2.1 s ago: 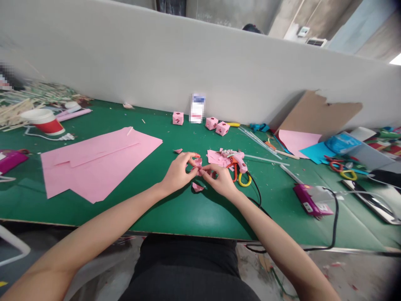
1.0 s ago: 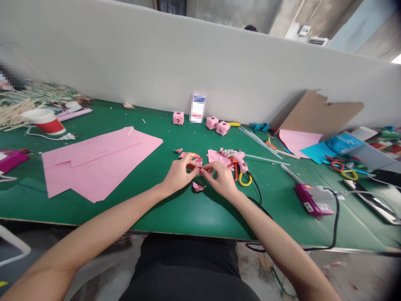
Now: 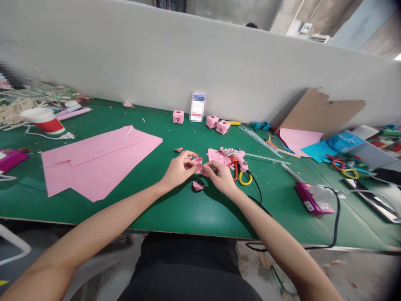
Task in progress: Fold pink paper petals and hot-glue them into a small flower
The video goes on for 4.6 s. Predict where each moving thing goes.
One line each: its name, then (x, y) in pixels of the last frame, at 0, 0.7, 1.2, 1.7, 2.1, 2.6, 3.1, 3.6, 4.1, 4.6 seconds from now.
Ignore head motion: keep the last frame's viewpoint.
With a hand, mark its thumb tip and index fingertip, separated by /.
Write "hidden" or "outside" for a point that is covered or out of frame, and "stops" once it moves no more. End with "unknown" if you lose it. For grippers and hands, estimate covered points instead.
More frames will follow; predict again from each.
pink hot glue gun: (237, 156) (237, 156) (237, 156) (237, 155) (238, 151) (231, 147) (223, 151) stops
folded pink paper petal: (200, 169) (200, 169) (201, 169) (209, 172) stops
left hand: (201, 166)/(197, 158) (202, 167)/(198, 160) (202, 167)/(200, 160) (197, 164)/(194, 157) (196, 164)/(194, 158) (195, 159)/(191, 154) stops
right hand: (204, 165)/(203, 170) (203, 167)/(204, 171) (202, 167)/(203, 172) (232, 157)/(246, 156) (235, 155)/(244, 155) (226, 157)/(234, 155) (221, 161)/(227, 157) stops

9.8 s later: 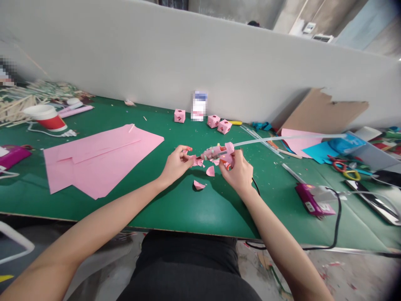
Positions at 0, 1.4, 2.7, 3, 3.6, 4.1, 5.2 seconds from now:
pink hot glue gun: (223, 151) (235, 156) stops
folded pink paper petal: (211, 171) (211, 171) (203, 168) (205, 169) (202, 170) (202, 168) (204, 167)
left hand: (196, 158)/(191, 152) (203, 168)/(200, 156) (205, 169)/(202, 158) (200, 165)/(198, 156) (200, 167)/(198, 157) (201, 166)/(198, 157) (204, 167)/(201, 158)
right hand: (222, 161)/(229, 159) (209, 167)/(208, 169) (202, 167)/(207, 172) (204, 164)/(202, 170) (200, 171)/(200, 173) (199, 168)/(203, 174) (205, 166)/(208, 171)

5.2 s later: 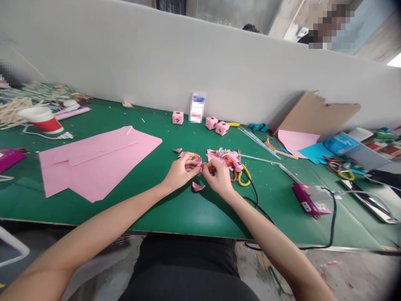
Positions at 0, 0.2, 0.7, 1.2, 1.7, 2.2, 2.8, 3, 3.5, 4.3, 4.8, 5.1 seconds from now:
pink hot glue gun: (232, 157) (232, 157) (232, 157) (232, 157) (232, 157) (232, 157) (232, 157) (232, 157) (232, 157) (232, 156) (232, 149) (223, 154)
folded pink paper petal: (202, 168) (201, 170) (204, 166) (201, 166) (200, 166) (200, 167) (200, 167) (200, 167) (200, 167) (210, 171) stops
left hand: (202, 168)/(199, 159) (201, 168)/(198, 158) (203, 170)/(201, 158) (200, 164)/(198, 157) (199, 165)/(198, 158) (198, 166)/(198, 158) (197, 166)/(198, 157) (197, 165)/(197, 157) (197, 165)/(197, 156) (191, 162)/(190, 152) (190, 158)/(186, 149) (190, 158)/(186, 149)
right hand: (203, 168)/(206, 173) (200, 171)/(205, 175) (202, 167)/(201, 171) (198, 168)/(199, 177) (201, 169)/(200, 169) (200, 168)/(200, 171) (200, 167)/(200, 173) (200, 168)/(201, 174) (200, 167)/(200, 171) (230, 158)/(235, 161) (225, 157)/(232, 160) (218, 163)/(224, 164)

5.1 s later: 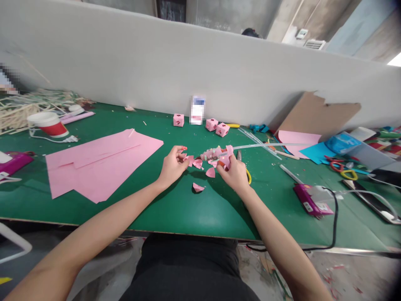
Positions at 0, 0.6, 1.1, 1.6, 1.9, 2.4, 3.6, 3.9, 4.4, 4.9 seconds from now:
pink hot glue gun: (222, 155) (235, 156) (234, 157) (234, 157) (234, 157) hidden (216, 156) stops
folded pink paper petal: (211, 172) (211, 172) (199, 170) (199, 171) (212, 172) stops
left hand: (191, 159)/(186, 151) (193, 163)/(190, 152) (198, 168)/(196, 157) (199, 168)/(198, 159) (196, 165)/(194, 158) (193, 163)/(192, 156) stops
right hand: (218, 164)/(225, 164) (233, 158)/(240, 160) (199, 167)/(200, 171) (200, 166)/(201, 171) (231, 153)/(233, 157) unknown

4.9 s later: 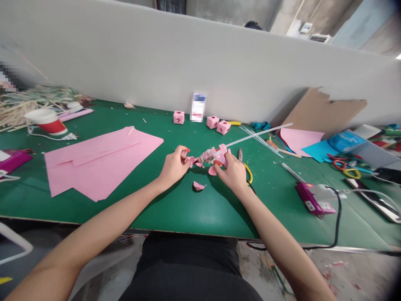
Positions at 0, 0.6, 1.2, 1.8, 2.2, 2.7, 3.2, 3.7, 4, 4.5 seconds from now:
pink hot glue gun: (218, 155) (219, 153) (221, 152) (240, 154) stops
folded pink paper petal: (212, 171) (212, 171) (212, 171) (212, 171) (202, 168) stops
left hand: (192, 159)/(190, 153) (192, 159)/(189, 153) (191, 160)/(189, 152) (194, 161)/(192, 151) (200, 165)/(197, 154) (199, 165)/(197, 154) (199, 167)/(197, 155) (200, 165)/(196, 155) (200, 166)/(197, 156) (201, 167)/(199, 158)
right hand: (216, 162)/(221, 162) (218, 162)/(222, 161) (220, 161)/(226, 163) (237, 156)/(245, 159) (204, 167)/(203, 169) (203, 169)/(200, 168) (202, 168)/(202, 171) (205, 164)/(203, 173) (201, 168)/(202, 174) (202, 168)/(204, 176)

